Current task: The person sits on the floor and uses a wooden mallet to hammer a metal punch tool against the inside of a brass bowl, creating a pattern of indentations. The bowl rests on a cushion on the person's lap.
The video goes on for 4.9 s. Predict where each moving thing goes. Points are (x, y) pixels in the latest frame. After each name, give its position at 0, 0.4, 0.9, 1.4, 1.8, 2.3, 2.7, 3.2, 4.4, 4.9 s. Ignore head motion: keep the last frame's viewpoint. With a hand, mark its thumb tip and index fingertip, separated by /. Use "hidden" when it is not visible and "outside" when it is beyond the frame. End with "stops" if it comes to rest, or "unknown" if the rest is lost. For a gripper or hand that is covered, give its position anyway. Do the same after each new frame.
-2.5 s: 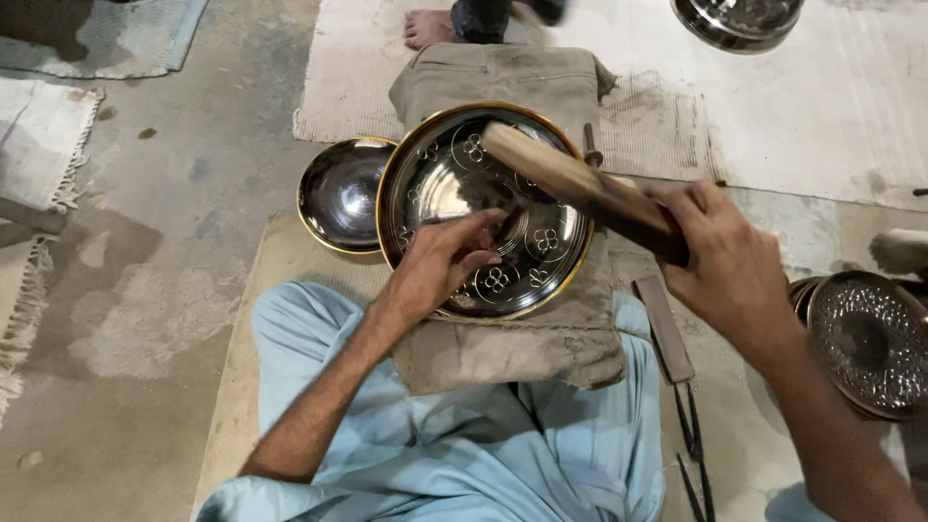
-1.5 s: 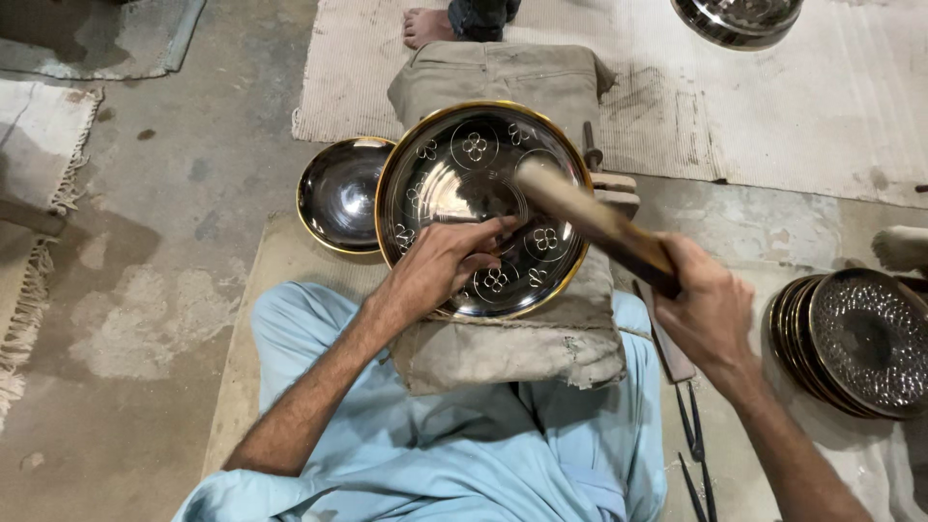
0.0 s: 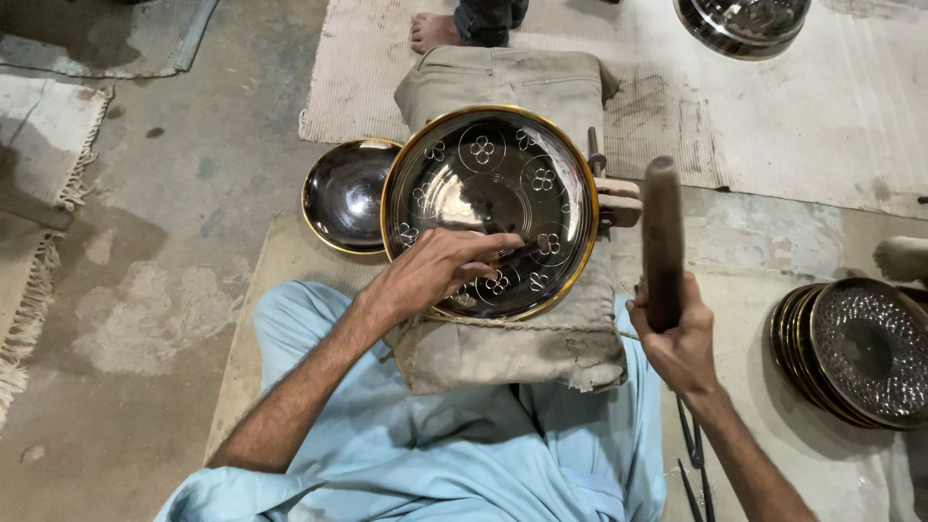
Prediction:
wooden mallet: (663, 268) (624, 286) (636, 269) (619, 223) (596, 165) (603, 169) (625, 226) (660, 221) (652, 247) (646, 297)
dark metal punch: (510, 249) (511, 262) (502, 251) (478, 232) (461, 228) (455, 230) (499, 228) (503, 235) (500, 244) (506, 259)
left hand: (493, 279)/(521, 236) (490, 278)/(525, 252) (480, 275)/(502, 233) (471, 260)/(476, 215) (472, 258)/(456, 213) (469, 261)/(452, 220) (489, 261)/(496, 214) (492, 264)/(499, 217) (488, 272)/(501, 225) (491, 283)/(520, 243)
right hand: (632, 307)/(649, 283) (639, 316)/(645, 288) (638, 292)/(647, 265) (646, 252)/(627, 193) (626, 210)/(605, 142) (648, 224)/(619, 159) (659, 275)/(648, 211) (660, 273)/(668, 207) (650, 291)/(655, 239) (642, 323)/(651, 270)

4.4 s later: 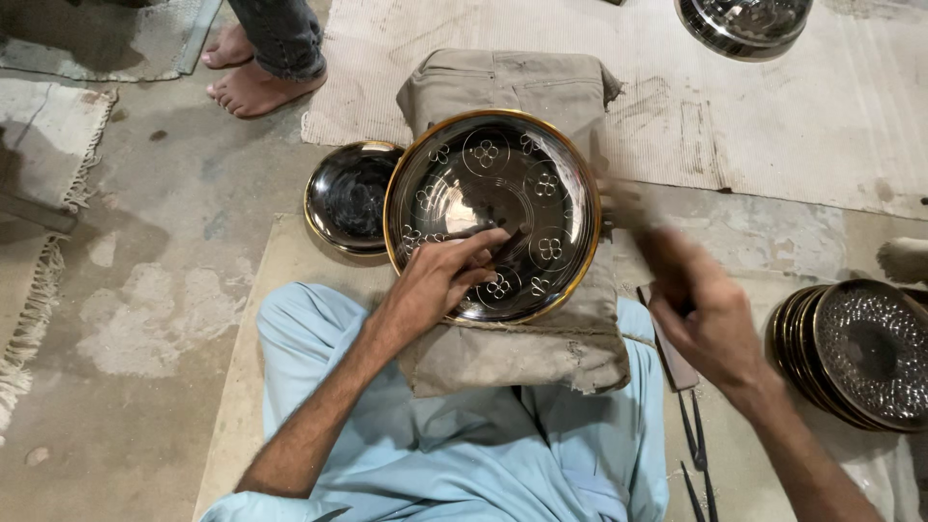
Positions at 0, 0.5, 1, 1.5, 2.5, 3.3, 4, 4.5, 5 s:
wooden mallet: (657, 251) (650, 301) (623, 300) (620, 250) (642, 230) (646, 213) (629, 230) (635, 257) (628, 277)
dark metal punch: (505, 248) (510, 262) (512, 273) (492, 249) (467, 243) (493, 243) (497, 243) (499, 248) (507, 255)
left hand: (492, 276)/(506, 229) (495, 287)/(525, 246) (487, 282)/(527, 254) (483, 274)/(491, 228) (480, 275)/(461, 228) (487, 272)/(491, 225) (489, 277)/(495, 230) (490, 278)/(496, 228) (495, 285)/(512, 240)
right hand: (655, 294)/(659, 243) (646, 327)/(656, 273) (647, 326)/(658, 282) (650, 279)/(631, 224) (653, 239)/(601, 195) (657, 264)/(655, 206) (649, 276)/(650, 214) (661, 285)/(654, 227) (649, 314)/(651, 251)

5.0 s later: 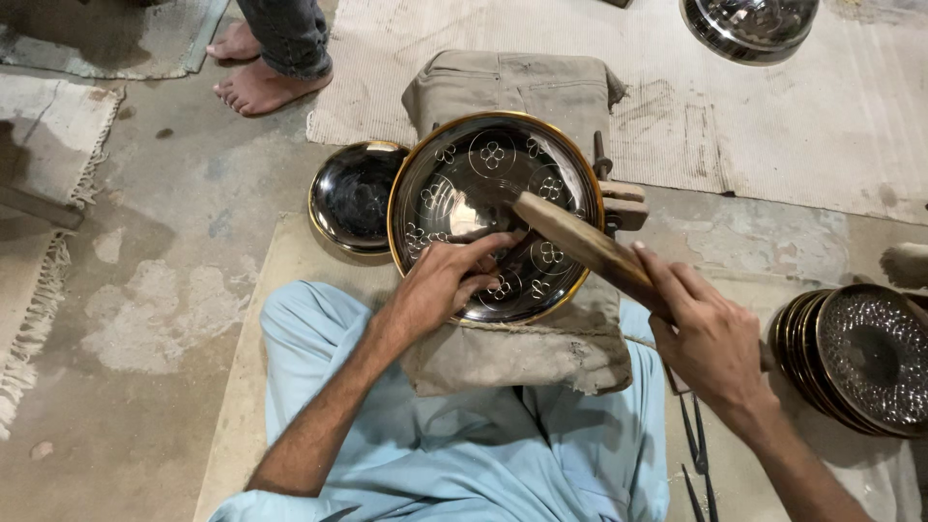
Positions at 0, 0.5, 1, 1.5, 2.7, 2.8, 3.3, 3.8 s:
wooden mallet: (631, 276) (630, 299) (636, 278) (632, 221) (639, 205) (635, 209) (626, 231) (623, 242)
dark metal punch: (510, 252) (514, 260) (502, 257) (475, 240) (486, 241) (488, 242) stops
left hand: (498, 282)/(515, 237) (492, 293)/(520, 252) (488, 283)/(505, 234) (479, 277)/(469, 229) (488, 276)/(482, 224) (487, 276)/(485, 227) (487, 276)/(486, 228) (492, 282)/(488, 230)
right hand: (651, 313)/(654, 250) (644, 338)/(651, 279) (650, 308)/(655, 253) (650, 238)/(612, 188) (658, 248)/(645, 183) (661, 253)/(634, 195) (660, 262)/(627, 200) (658, 268)/(633, 205)

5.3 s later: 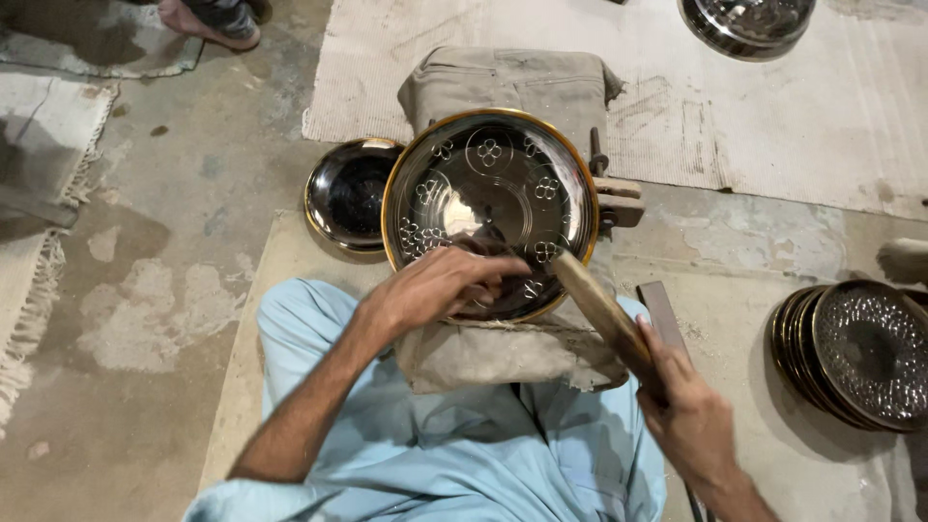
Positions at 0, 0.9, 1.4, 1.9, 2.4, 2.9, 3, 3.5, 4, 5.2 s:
wooden mallet: (629, 345) (632, 202) (628, 201) (606, 180) (643, 195) (641, 200) (640, 196) (643, 206) (629, 198) (661, 313)
dark metal punch: (510, 278) (486, 249) (476, 247) (469, 245) (466, 242) (468, 240) (466, 240) (468, 241) (477, 248) (507, 272)
left hand: (485, 292)/(525, 259) (482, 281)/(482, 228) (480, 276)/(473, 228) (484, 281)/(462, 231) (479, 279)/(457, 231) (480, 275)/(460, 227) (481, 275)/(460, 229) (483, 277)/(461, 230) (483, 280)/(471, 230) (499, 300)/(523, 254)
right hand: (643, 391)/(651, 328) (658, 251)/(644, 185) (652, 230)/(622, 168) (628, 213)/(594, 154) (652, 203)/(594, 165) (660, 219)/(604, 167) (653, 213)/(603, 165) (647, 215)/(590, 170) (659, 242)/(612, 187) (661, 347)/(683, 292)

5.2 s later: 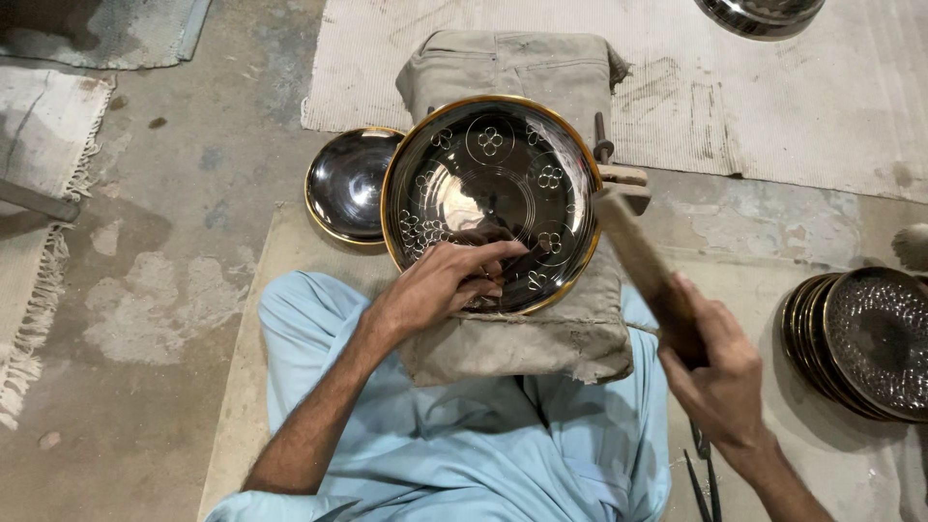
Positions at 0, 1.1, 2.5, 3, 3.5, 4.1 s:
wooden mallet: (664, 300) (643, 200) (665, 224) (654, 281) (641, 292) (624, 202)
dark metal punch: (506, 262) (473, 238) (488, 236) (500, 254) (501, 251) (474, 231)
left hand: (499, 291)/(522, 244) (482, 274)/(467, 224) (495, 274)/(484, 223) (486, 286)/(518, 238) (488, 284)/(512, 235) (480, 271)/(469, 219)
right hand: (665, 335)/(686, 278) (665, 245)/(650, 180) (679, 245)/(628, 190) (659, 326)/(665, 255) (653, 321)/(652, 262) (639, 244)/(625, 174)

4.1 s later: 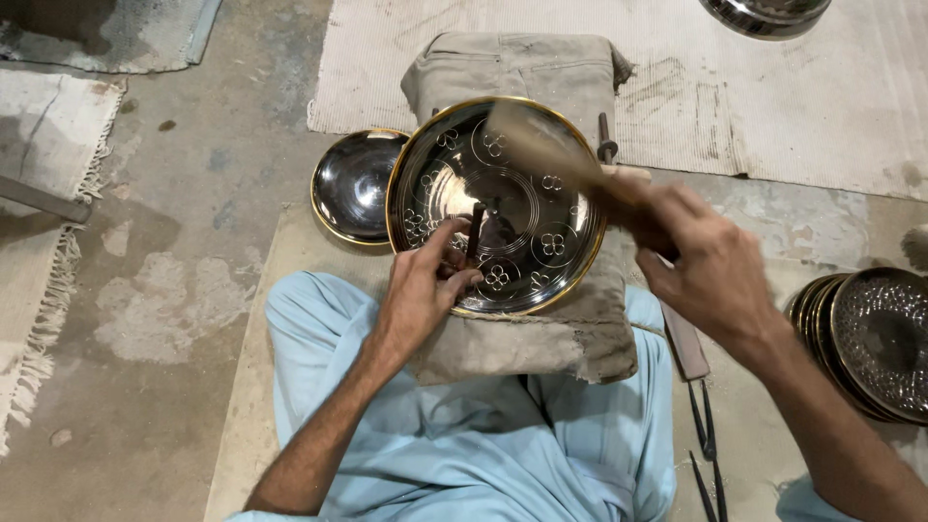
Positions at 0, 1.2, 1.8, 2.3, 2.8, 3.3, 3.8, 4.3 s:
wooden mallet: (624, 206) (651, 270) (700, 206) (609, 194) (628, 172) (627, 173) (621, 171) (622, 187)
dark metal punch: (474, 235) (453, 216) (458, 224) (451, 229) (441, 229) (436, 233) (438, 239) (462, 228)
left hand: (480, 275)/(469, 224) (461, 248)/(455, 202) (468, 251)/(455, 200) (463, 250)/(441, 205) (463, 250)/(434, 212) (462, 249)/(428, 219) (464, 251)/(430, 225) (475, 253)/(452, 208)
right hand: (639, 248)/(624, 179) (666, 309)/(660, 246) (619, 303)/(630, 262) (646, 233)/(625, 167) (611, 183)/(553, 151) (604, 188)/(544, 160) (605, 186)/(534, 155) (630, 206)/(584, 162)

